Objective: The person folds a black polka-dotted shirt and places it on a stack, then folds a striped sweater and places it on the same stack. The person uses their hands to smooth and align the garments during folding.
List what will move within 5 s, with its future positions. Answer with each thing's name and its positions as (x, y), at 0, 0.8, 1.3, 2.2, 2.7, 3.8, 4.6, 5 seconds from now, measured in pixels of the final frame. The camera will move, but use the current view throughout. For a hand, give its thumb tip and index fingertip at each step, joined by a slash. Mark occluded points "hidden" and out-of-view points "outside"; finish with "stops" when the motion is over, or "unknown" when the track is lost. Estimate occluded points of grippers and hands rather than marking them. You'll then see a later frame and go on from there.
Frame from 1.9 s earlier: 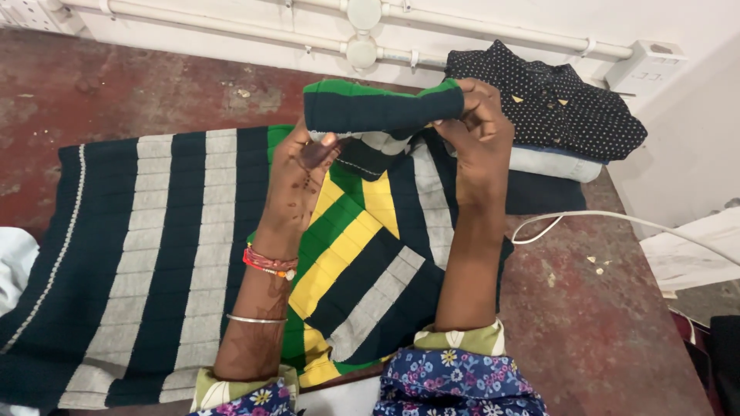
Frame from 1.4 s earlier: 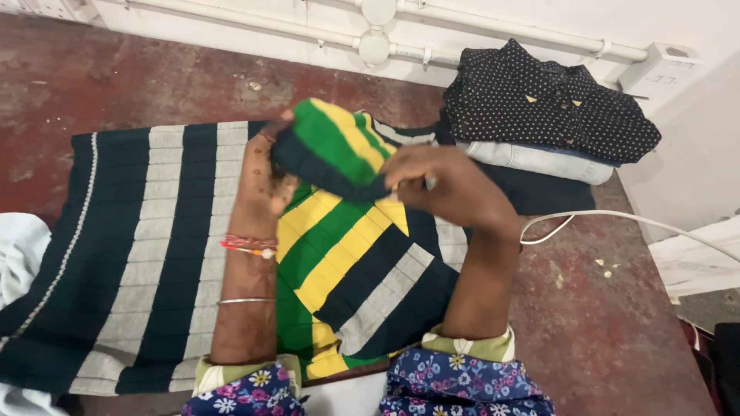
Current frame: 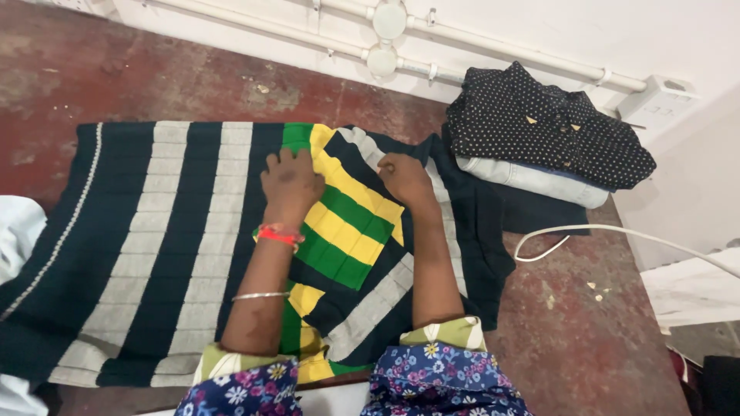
striped knit sweater: (277, 245) (289, 236) (286, 238) (288, 236) (285, 236) (278, 242) (276, 251) (267, 260)
left hand: (320, 177)/(305, 160) (337, 113)/(335, 105) (349, 125)/(344, 102) (350, 125)/(341, 110) (350, 134)/(342, 114) (360, 171)/(348, 141) (308, 288)/(295, 240) (305, 294)/(291, 246)
right hand: (381, 171)/(381, 164) (426, 160)/(430, 150) (414, 157)/(420, 144) (429, 157)/(434, 140) (427, 164)/(425, 163) (365, 159)/(382, 134) (363, 168)/(380, 141) (322, 215)/(309, 183)

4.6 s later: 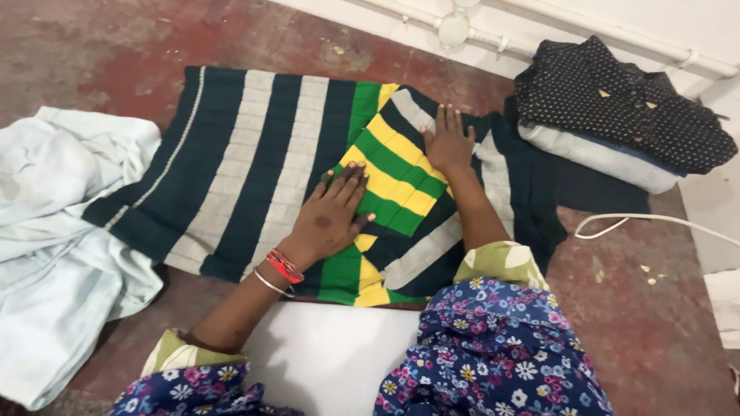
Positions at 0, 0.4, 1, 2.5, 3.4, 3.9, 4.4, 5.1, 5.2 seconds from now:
left hand: (371, 216)/(364, 174) (369, 220)/(361, 178) (335, 263)/(343, 230) (289, 253)/(273, 248) (199, 245)/(196, 234) (85, 192)/(75, 196) (108, 229)/(74, 222) (125, 256)/(99, 226) (119, 247)/(95, 225)
right hand: (425, 130)/(444, 106) (386, 162)/(379, 131) (359, 243)/(348, 209) (350, 276)/(356, 270) (350, 278)/(359, 271) (344, 296)/(352, 267) (354, 267)/(367, 261) stops

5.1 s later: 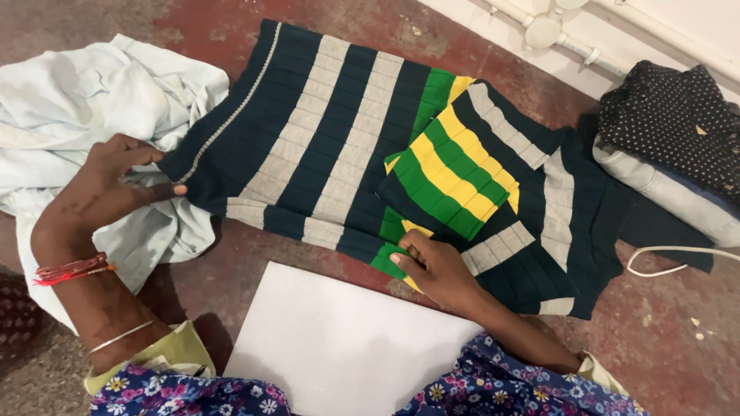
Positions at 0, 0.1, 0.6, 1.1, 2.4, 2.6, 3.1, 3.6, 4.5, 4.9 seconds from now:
left hand: (176, 196)/(158, 161) (173, 187)/(155, 160) (154, 101)/(147, 112) (149, 100)/(146, 115) (254, 142)/(202, 115) (256, 147)/(213, 120) (277, 107)/(242, 79) (280, 53)/(243, 25) (301, 50)/(309, 25) (299, 44)/(312, 23)
right hand: (394, 257)/(408, 256) (394, 257)/(408, 256) (388, 266)/(403, 264) (403, 290)/(425, 286) (397, 280)/(342, 261) (394, 233)/(359, 214) (414, 119)/(419, 117) (427, 86)/(436, 90) (440, 89)/(448, 68) (442, 89)/(446, 71)

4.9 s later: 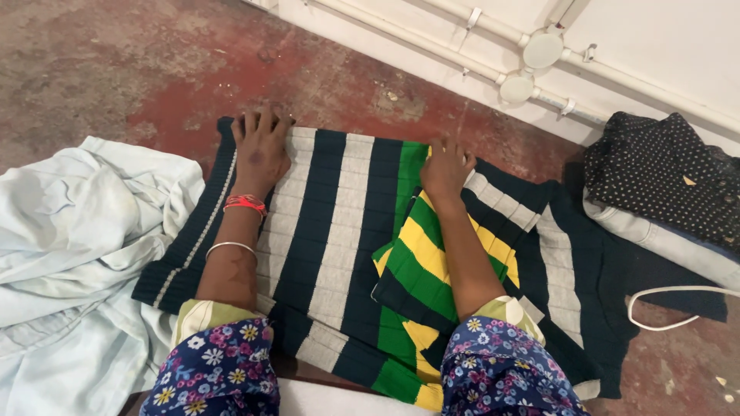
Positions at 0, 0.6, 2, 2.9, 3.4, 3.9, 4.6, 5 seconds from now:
left hand: (278, 140)/(289, 119) (272, 142)/(277, 132) (219, 146)/(227, 133) (346, 173)/(343, 142) (344, 176)/(361, 159) (334, 162)/(342, 150) (281, 158)/(297, 151) (319, 173)/(335, 149)
right hand: (431, 159)/(432, 141) (439, 157)/(432, 149) (439, 162)/(441, 166) (393, 173)/(386, 161) (376, 180)/(374, 167) (373, 178)/(375, 169) stops

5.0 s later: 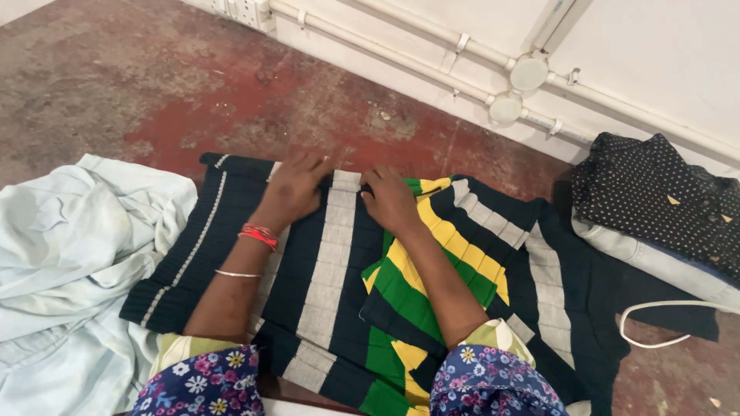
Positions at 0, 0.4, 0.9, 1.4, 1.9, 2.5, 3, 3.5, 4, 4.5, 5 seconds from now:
striped knit sweater: (375, 287) (375, 285) (374, 283) (381, 288) (383, 292) (383, 281) (390, 289) (395, 314) (397, 312) (396, 330) (415, 350)
left hand: (314, 187)/(330, 164) (334, 182)/(332, 163) (343, 195)/(324, 160) (338, 194)/(289, 160) (306, 173)/(242, 152) (290, 180)/(235, 153) (199, 289)/(166, 278) (193, 318)/(173, 307) (180, 328)/(126, 326) (192, 308)/(148, 295) (181, 223)/(194, 228)
right hand: (363, 195)/(363, 183) (340, 211)/(338, 177) (344, 211)/(352, 172) (356, 211)/(391, 178) (372, 206)/(414, 179) (366, 201)/(408, 173) (368, 212)/(394, 186) (293, 347)/(297, 325) (286, 377)/(294, 356) (239, 398)/(243, 330) (224, 354)/(232, 290)

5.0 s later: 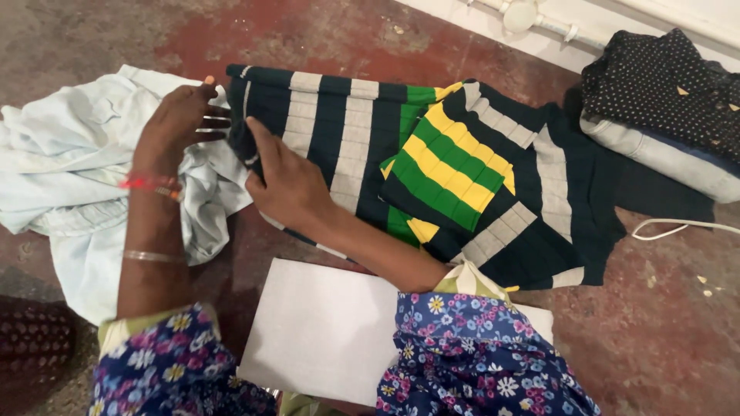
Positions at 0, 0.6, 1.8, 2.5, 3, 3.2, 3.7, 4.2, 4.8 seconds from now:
striped knit sweater: (410, 179) (416, 178) (444, 178) (452, 177) (456, 176) (456, 175) (460, 176) stops
left hand: (209, 80)/(220, 96) (251, 54)/(247, 35) (407, 77)/(412, 60) (425, 47)/(426, 35) (428, 78)/(432, 60) (433, 80)/(435, 65) (442, 87)/(444, 67) (446, 86)/(441, 72) (449, 105)/(432, 93)
right hand: (252, 175)/(255, 115) (259, 205)/(260, 139) (359, 212)/(362, 194) (387, 229)/(396, 202) (407, 236)/(427, 174) (418, 234)/(426, 176) (438, 242)/(442, 190) (447, 244)/(448, 194) (444, 248)/(447, 198)

